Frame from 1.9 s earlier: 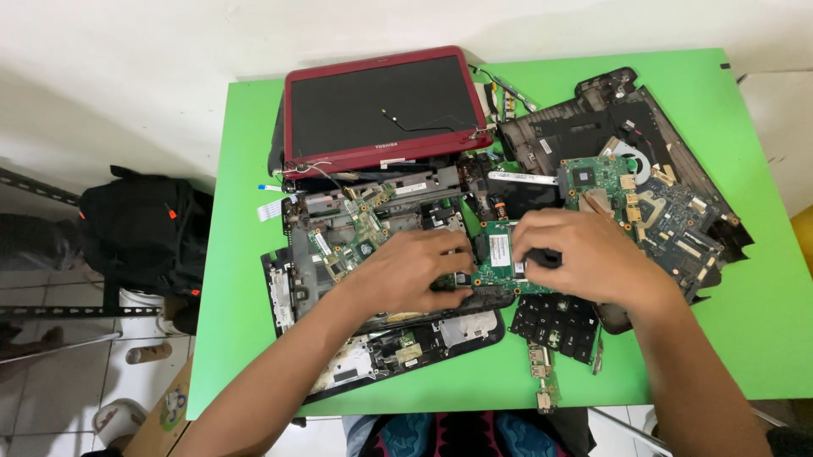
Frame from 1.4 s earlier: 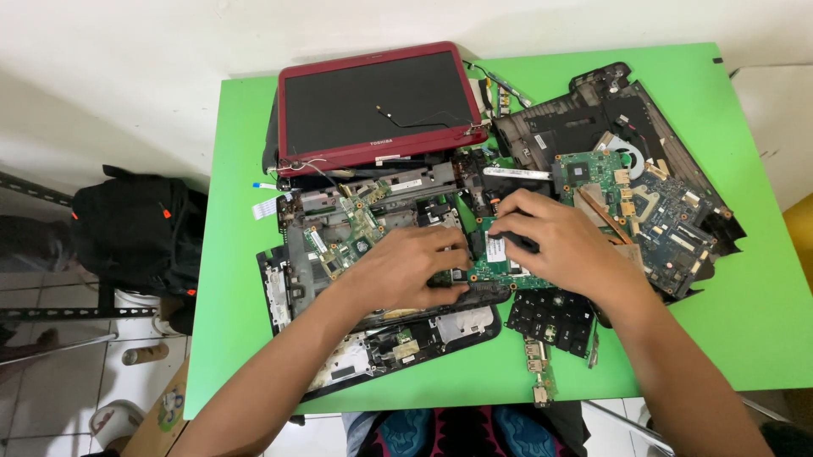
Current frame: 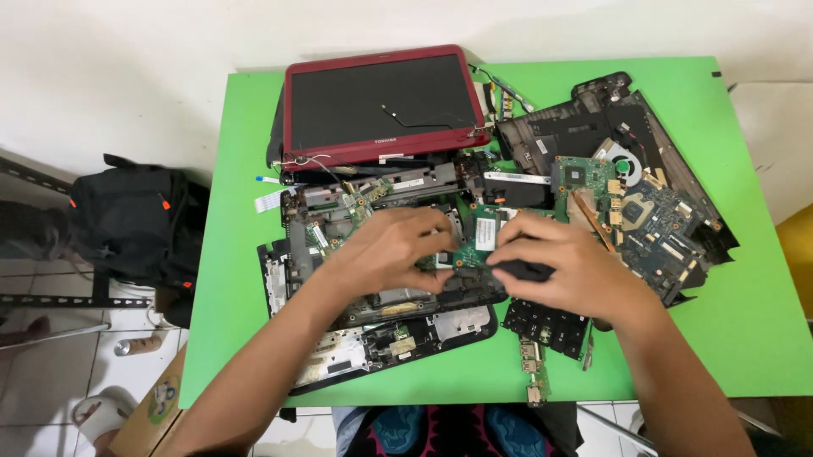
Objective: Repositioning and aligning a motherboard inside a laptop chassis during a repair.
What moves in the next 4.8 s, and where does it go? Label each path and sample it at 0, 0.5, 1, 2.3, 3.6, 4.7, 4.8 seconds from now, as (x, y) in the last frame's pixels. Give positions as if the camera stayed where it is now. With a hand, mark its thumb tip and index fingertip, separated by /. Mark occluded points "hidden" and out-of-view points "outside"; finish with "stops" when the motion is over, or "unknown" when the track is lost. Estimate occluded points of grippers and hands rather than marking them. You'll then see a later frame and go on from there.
green motherboard with cooling fan: (518, 249) (503, 238) stops
black-handled screwdriver: (522, 269) (490, 273) (498, 281) (513, 250) (517, 219) (525, 211) (524, 212)
left hand: (447, 273)/(447, 252) (430, 257)/(422, 235) (431, 258)/(430, 235) (432, 261)/(430, 243) stops
right hand: (497, 274)/(495, 266) (472, 268)/(466, 264) (477, 281)/(487, 275) (491, 252)/(487, 247) (497, 211)/(499, 204) (506, 203)/(499, 197) (505, 203)/(498, 196)

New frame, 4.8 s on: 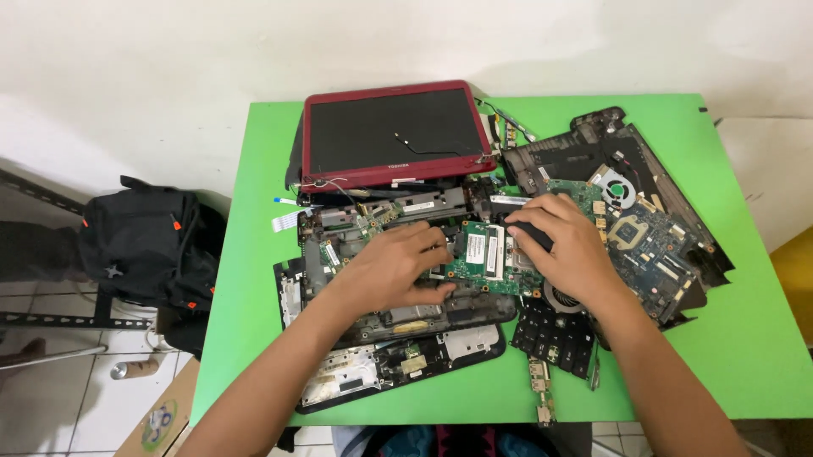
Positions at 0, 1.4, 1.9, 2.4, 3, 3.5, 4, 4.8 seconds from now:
black-handled screwdriver: (533, 235) (528, 216) (530, 221) (524, 250) (520, 261) (514, 275) (513, 282) (520, 276)
right hand: (515, 226)/(507, 219) (514, 223)/(504, 226) (514, 234)/(511, 236) (512, 263)/(506, 263) (508, 279)/(504, 275) (502, 292)/(503, 291) (507, 297)/(511, 295) (511, 297)/(507, 294)

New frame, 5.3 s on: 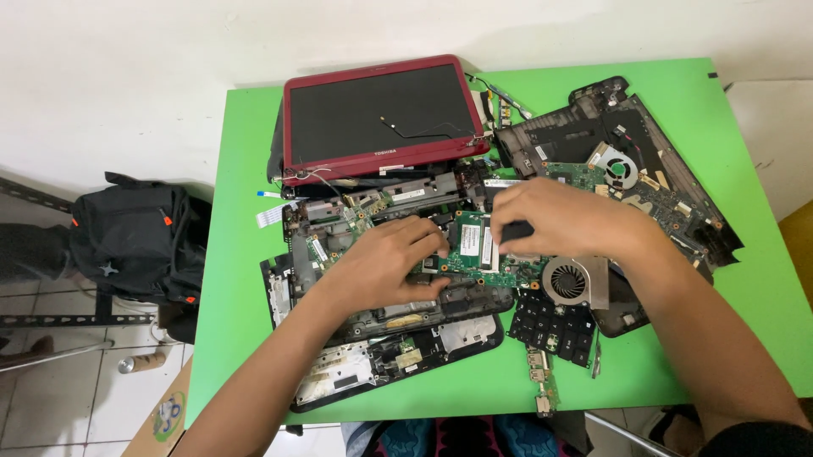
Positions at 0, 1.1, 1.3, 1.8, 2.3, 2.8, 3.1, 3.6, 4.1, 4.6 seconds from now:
black-handled screwdriver: (516, 231) (526, 218) (518, 215) (523, 214) (523, 201) (529, 190) (527, 196) (538, 200) (528, 213) (519, 222)
right hand: (501, 249)/(490, 244) (507, 237)/(500, 234) (510, 227)/(496, 222) (506, 231)/(497, 226) (504, 214)/(497, 208) (515, 202)/(511, 189) (514, 205)/(509, 195) (520, 206)/(508, 203) (508, 227)/(503, 224) (504, 228)/(508, 226)

